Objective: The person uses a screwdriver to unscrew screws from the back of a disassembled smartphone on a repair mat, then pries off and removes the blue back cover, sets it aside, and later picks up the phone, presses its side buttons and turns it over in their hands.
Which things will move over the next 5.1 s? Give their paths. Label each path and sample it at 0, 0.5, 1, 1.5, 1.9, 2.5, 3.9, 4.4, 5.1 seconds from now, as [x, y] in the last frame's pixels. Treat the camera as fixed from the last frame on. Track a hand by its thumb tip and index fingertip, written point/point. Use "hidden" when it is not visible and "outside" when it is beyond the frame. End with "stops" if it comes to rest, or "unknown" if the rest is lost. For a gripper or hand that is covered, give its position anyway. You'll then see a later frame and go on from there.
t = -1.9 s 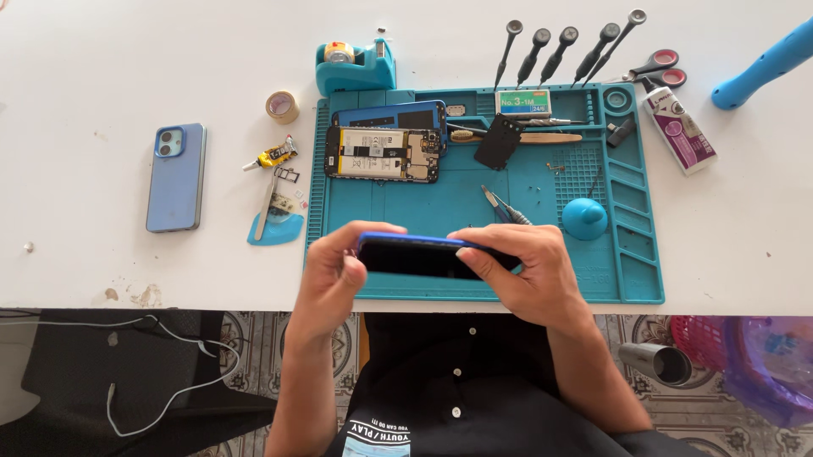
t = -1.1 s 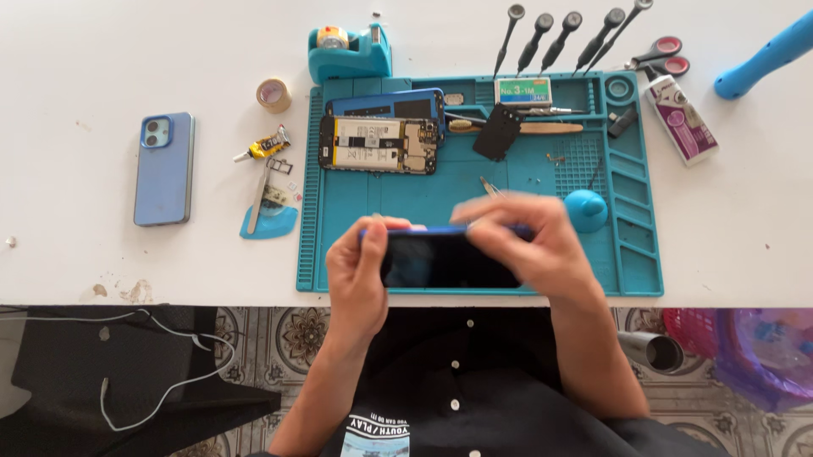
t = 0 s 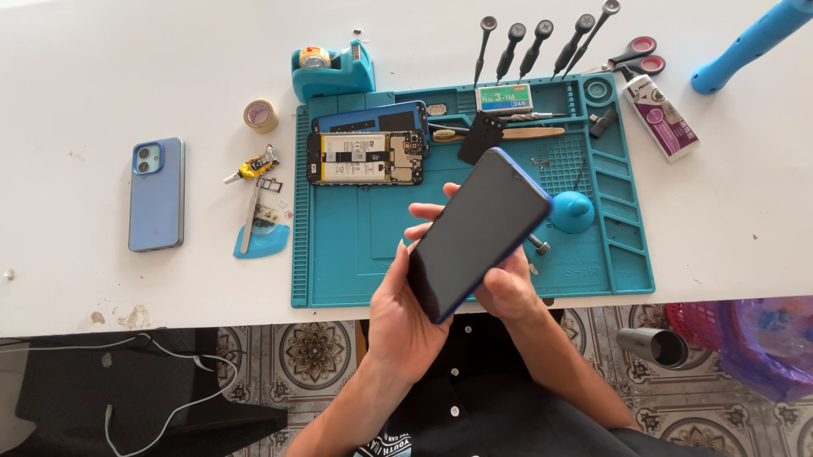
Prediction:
blue POCO smartphone: [478, 235] [457, 213] [465, 238] [439, 232] [463, 210] [413, 233] [380, 251] [369, 254] [420, 235]
left hand: [398, 245]/[434, 236] [405, 259]/[431, 231] [454, 285]/[451, 251] [420, 257]/[420, 222] [443, 269]/[449, 253] [395, 254]/[396, 203] [335, 251]/[367, 196] [305, 245]/[359, 192] [400, 225]/[414, 204]
right hand: [490, 275]/[451, 186] [496, 215]/[458, 207] [489, 214]/[457, 220] [476, 212]/[449, 223] [503, 199]/[475, 196] [418, 245]/[422, 218] [401, 283]/[395, 246] [406, 268]/[422, 231] [442, 259]/[459, 273]

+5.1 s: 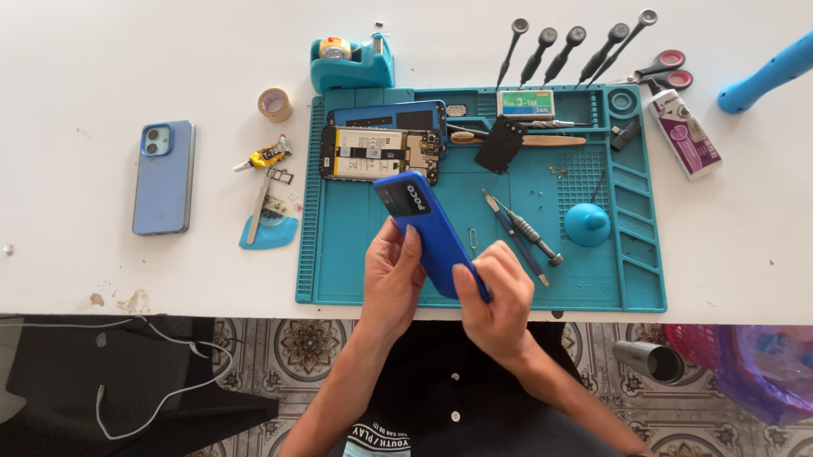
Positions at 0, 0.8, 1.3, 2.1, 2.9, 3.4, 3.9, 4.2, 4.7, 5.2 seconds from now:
blue POCO smartphone: [432, 237] [377, 251] [375, 253] [387, 252] [381, 256] [381, 244] [380, 245] [385, 244] [390, 272] [420, 206]
left hand: [413, 226]/[427, 206] [303, 231]/[392, 193] [303, 235]/[384, 197] [310, 261]/[392, 198] [308, 243]/[401, 202] [326, 248]/[377, 217] [342, 257]/[378, 223] [368, 260]/[333, 214] [391, 277]/[371, 268] [380, 246]/[355, 163]
right hand: [454, 264]/[470, 279] [450, 272]/[458, 258] [445, 269]/[451, 266] [436, 272]/[444, 270] [436, 269]/[443, 265] [408, 286]/[412, 252] [392, 271]/[397, 248] [401, 265]/[404, 245] [393, 280]/[393, 251] [448, 240]/[448, 219]

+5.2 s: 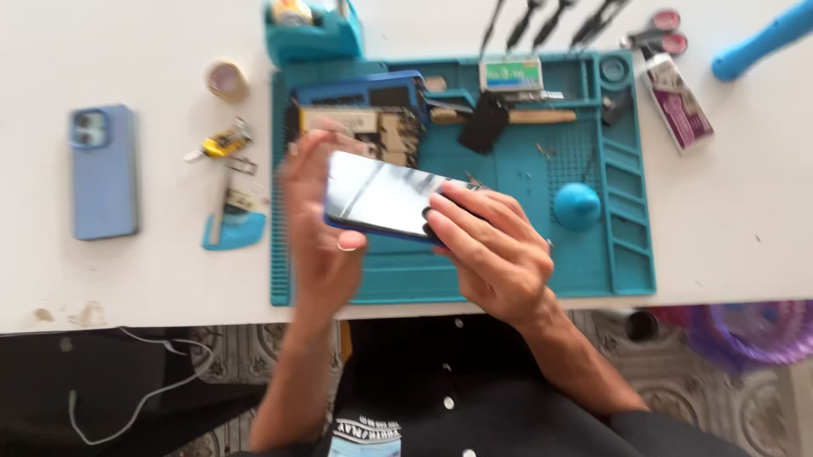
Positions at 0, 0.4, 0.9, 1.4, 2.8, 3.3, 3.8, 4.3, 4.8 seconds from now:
blue POCO smartphone: [400, 203] [386, 223] [385, 253] [386, 243] [450, 212] stops
left hand: [358, 255]/[323, 156] [277, 227]/[368, 161] [329, 225]/[333, 199] [367, 243]/[347, 218] [256, 179]/[249, 155] [269, 148]/[255, 142] [366, 194]/[369, 188] [274, 206]/[266, 190] [267, 202]/[265, 201]
right hand: [432, 236]/[433, 216] [464, 250]/[478, 216] [420, 283]/[424, 256] [415, 259]/[407, 240] [462, 228]/[469, 215] [459, 228]/[461, 216] [470, 221]/[473, 206] [466, 221]/[471, 207] [465, 226]/[470, 215]

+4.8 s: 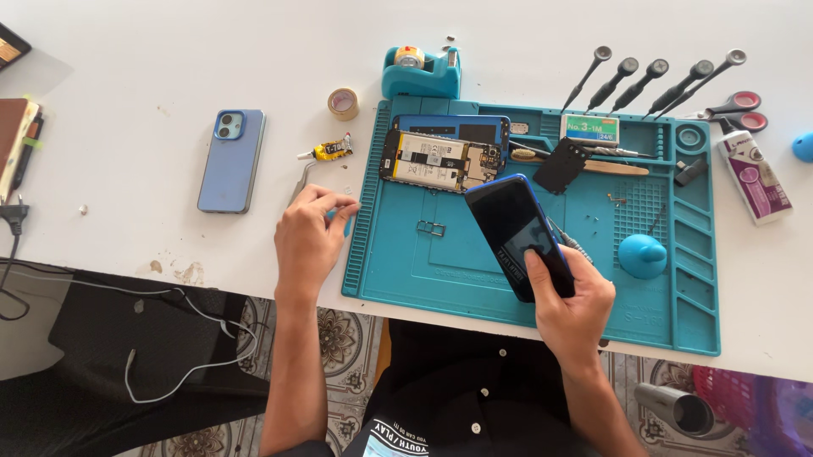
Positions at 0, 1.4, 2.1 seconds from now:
left hand: [354, 206]/[352, 205] [381, 203]/[371, 203] [433, 226]/[427, 222]

